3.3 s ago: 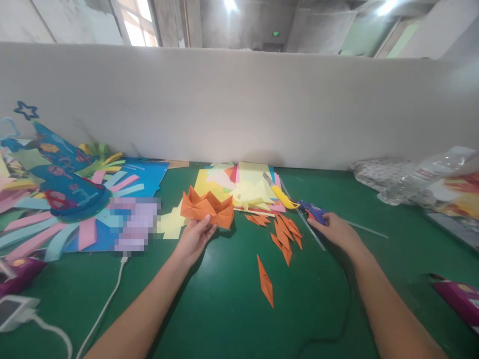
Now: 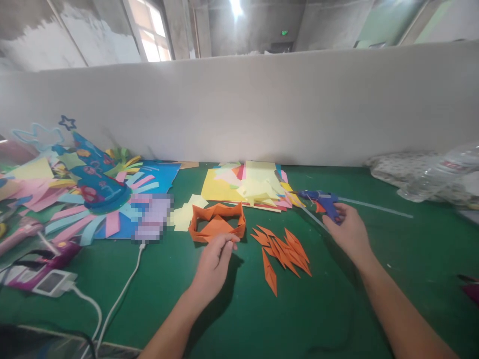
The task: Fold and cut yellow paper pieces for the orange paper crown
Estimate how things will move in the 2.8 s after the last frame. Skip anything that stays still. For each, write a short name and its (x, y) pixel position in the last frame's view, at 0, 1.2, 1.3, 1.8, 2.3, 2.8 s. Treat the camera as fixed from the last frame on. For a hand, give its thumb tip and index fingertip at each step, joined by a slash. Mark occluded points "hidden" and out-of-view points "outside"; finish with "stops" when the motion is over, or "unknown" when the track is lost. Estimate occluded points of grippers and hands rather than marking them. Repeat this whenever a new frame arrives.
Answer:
blue hot glue gun: (323, 202) (351, 197) (350, 198) (315, 203) (302, 209) (302, 209)
left hand: (230, 243)/(237, 245) (212, 255)/(217, 250) (208, 251)/(210, 246) (210, 239)/(212, 243) (220, 237)/(220, 245) (219, 239)/(221, 247)
right hand: (322, 215)/(329, 204) (329, 208)/(364, 205) (327, 209)/(362, 205) (299, 217)/(304, 215) (294, 223)/(299, 224) (293, 223)/(300, 226)

